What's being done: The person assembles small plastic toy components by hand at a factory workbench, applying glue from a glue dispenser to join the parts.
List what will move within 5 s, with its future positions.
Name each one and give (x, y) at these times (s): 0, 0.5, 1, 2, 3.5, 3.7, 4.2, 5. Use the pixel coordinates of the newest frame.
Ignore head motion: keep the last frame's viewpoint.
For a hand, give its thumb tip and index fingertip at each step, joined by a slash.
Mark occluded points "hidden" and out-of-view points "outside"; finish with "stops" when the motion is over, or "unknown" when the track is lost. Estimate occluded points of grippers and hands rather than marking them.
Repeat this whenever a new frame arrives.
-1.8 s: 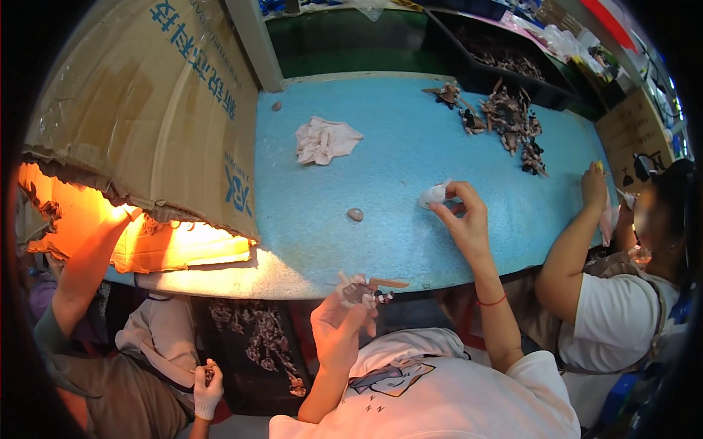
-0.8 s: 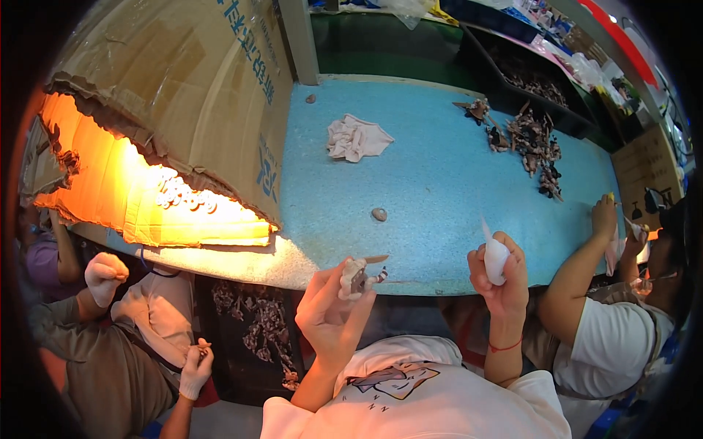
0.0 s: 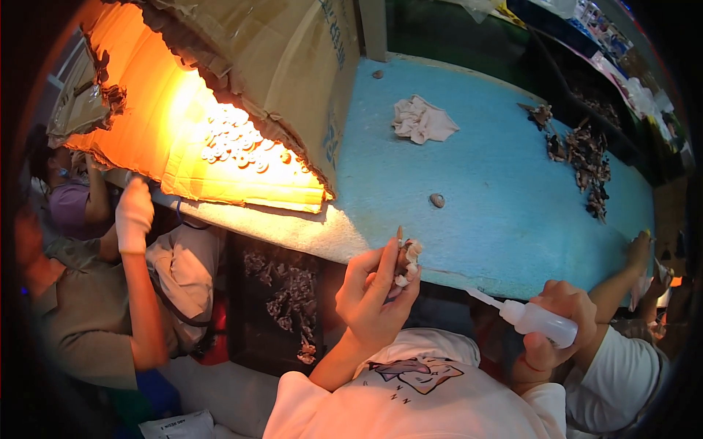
white glue bottle with long nozzle: (540, 324) (527, 325) (519, 334) (525, 338) (534, 337) (532, 340) (530, 345) (528, 337)
plastic toy figure with sword: (404, 266) (402, 265) (402, 267) (404, 269) (413, 284) (413, 283) (408, 281) (407, 285)
left hand: (407, 270)/(395, 239) (401, 270)/(390, 246) (399, 271)/(391, 247) (407, 274)/(392, 249) (411, 284)/(405, 262) (410, 284)/(405, 263) (409, 287)/(401, 261) (416, 295)/(401, 266)
right hand: (517, 340)/(538, 308) (488, 341)/(521, 311) (478, 351)/(516, 315) (485, 358)/(522, 320) (502, 356)/(530, 322) (497, 360)/(529, 325) (493, 367)/(526, 331) (488, 358)/(526, 319)

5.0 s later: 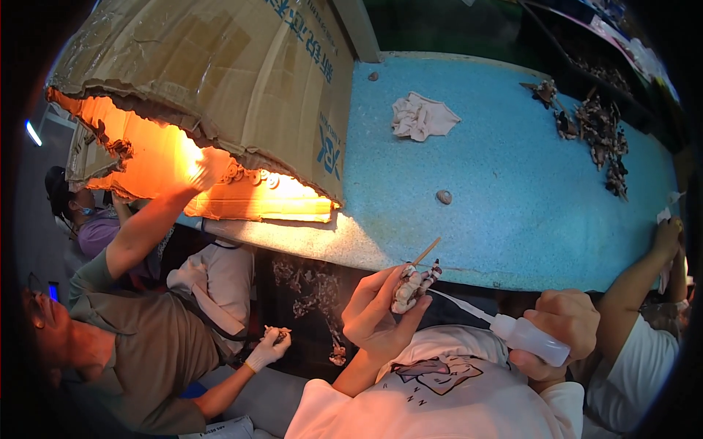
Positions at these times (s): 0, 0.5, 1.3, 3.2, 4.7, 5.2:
white glue bottle with long nozzle: (533, 339) (530, 337) (526, 334) (519, 356) (522, 340) (525, 346)
right hand: (490, 360)/(531, 319) (490, 357)/(529, 319) (490, 352)/(527, 314) (482, 369)/(519, 335) (489, 361)/(523, 323) (486, 357)/(521, 329)

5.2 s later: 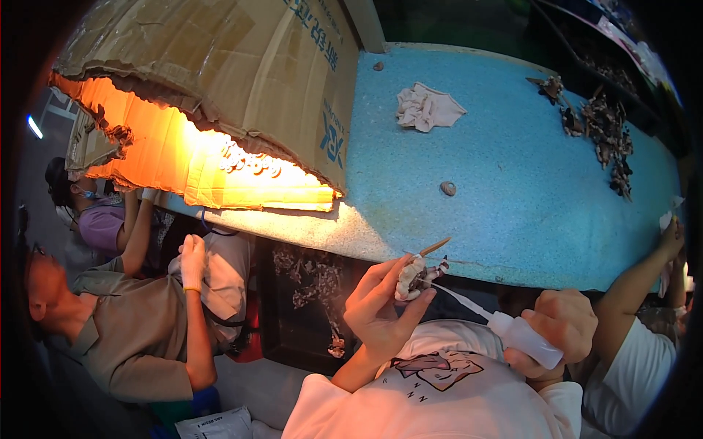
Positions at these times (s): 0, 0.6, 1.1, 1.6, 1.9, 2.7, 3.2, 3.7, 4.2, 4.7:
white glue bottle with long nozzle: (528, 340) (524, 336) (548, 321) (504, 162) (492, 147) stops
plastic toy figure with sword: (415, 279) (412, 278) (409, 277) (358, 271) (353, 272) (397, 254) (413, 257) (417, 261) (425, 264) (427, 260)
small gray oval toy part: (448, 188) (448, 188) (448, 188) (448, 188) (448, 188) (429, 262) (433, 263) (434, 263) (437, 267) hidden
left hand: (428, 293)/(407, 259) (426, 292)/(402, 257) (422, 293)/(400, 258) (365, 287)/(357, 261) (362, 285)/(352, 259) (395, 260)/(385, 237) (404, 264)/(401, 240) (405, 268)/(406, 247) (410, 269)/(413, 250) (428, 285)/(417, 242)
right hand: (487, 352)/(524, 323) (483, 347)/(522, 322) (525, 338)/(555, 296) (494, 176)/(499, 158) (498, 166)/(508, 150) (438, 265)/(426, 245) (443, 264)/(433, 246) (441, 265)/(445, 253) (441, 271)/(451, 256) (443, 272)/(460, 262)

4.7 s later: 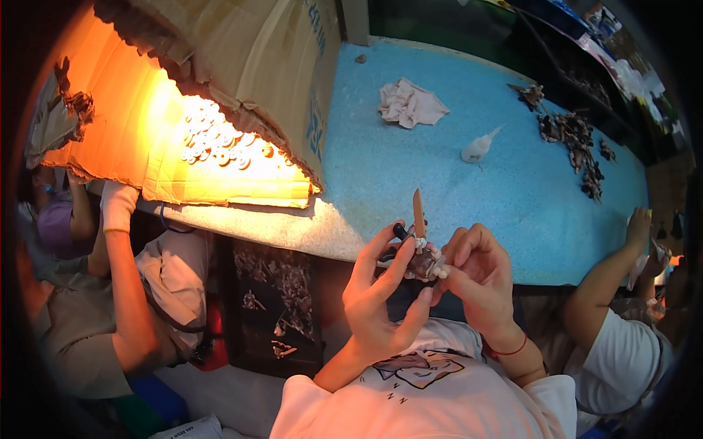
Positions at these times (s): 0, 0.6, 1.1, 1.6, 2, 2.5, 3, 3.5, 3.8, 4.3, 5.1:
plastic toy figure with sword: (422, 261) (432, 268) (457, 286) (467, 291) (471, 289) (477, 290) (490, 289) (491, 287) (495, 286) (465, 255) (488, 282)
left hand: (420, 286)/(413, 242) (428, 285)/(422, 243) (443, 304)/(456, 259) (456, 312)/(475, 271) (457, 313)/(478, 269) (459, 315)/(484, 269) (468, 311)/(494, 258) (472, 310)/(499, 253) (475, 309)/(502, 250) (458, 276)/(452, 219) (428, 258)/(482, 269)
right hand: (439, 274)/(456, 263) (447, 283)/(462, 275) (472, 294)/(484, 247) (482, 305)/(474, 265) (478, 302)/(477, 251) (497, 306)/(504, 235) (501, 307)/(509, 240) (500, 301)/(504, 233) (504, 301)/(512, 229) (500, 281)/(529, 202) (493, 296)/(508, 257)

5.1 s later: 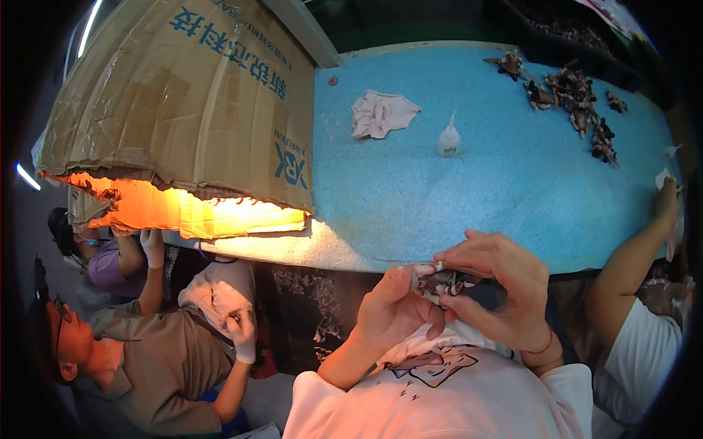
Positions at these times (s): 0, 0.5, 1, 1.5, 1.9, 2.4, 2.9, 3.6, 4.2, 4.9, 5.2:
plastic toy figure with sword: (443, 284) (448, 288) (438, 283) (430, 292) (430, 293) (431, 290) (435, 284) (430, 278) (437, 269) (438, 268) (436, 274)
left hand: (382, 265)/(441, 270) (395, 287)/(440, 273) (440, 317)/(438, 258) (443, 314)/(426, 262) (442, 309)/(423, 261) (433, 305)/(425, 259) (440, 304)/(427, 260) (426, 299)/(422, 260) (438, 286)/(427, 249) (442, 287)/(431, 251) (441, 292)/(429, 251)
right hand: (449, 299)/(452, 258) (459, 302)/(458, 267) (466, 310)/(489, 219) (442, 312)/(444, 232) (442, 308)/(429, 255) (444, 301)/(429, 249) (449, 299)/(441, 220) (443, 296)/(440, 219) (446, 283)/(446, 214) stops

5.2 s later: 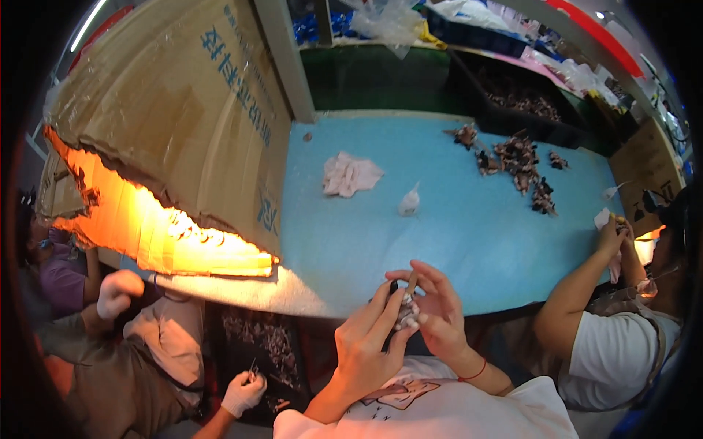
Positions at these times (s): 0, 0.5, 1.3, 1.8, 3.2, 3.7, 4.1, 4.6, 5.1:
plastic toy figure with sword: (405, 312) (405, 318) (402, 322) (397, 328) (388, 328) (382, 326) (377, 333) (381, 327) (313, 344)
left hand: (409, 328)/(399, 292) (405, 335)/(399, 294) (403, 336)/(398, 298) (401, 340)/(395, 302) (343, 324)/(377, 305) (375, 351)/(380, 309) (393, 348)/(370, 310) (393, 347)/(367, 309) (311, 350)/(305, 325)
right hand: (418, 317)/(411, 263) (417, 326)/(411, 266) (415, 332)/(417, 266) (410, 335)/(410, 274) (409, 336)/(425, 272) (428, 329)/(442, 267) (392, 350)/(392, 278) (393, 334)/(380, 277) (372, 329)/(374, 275)

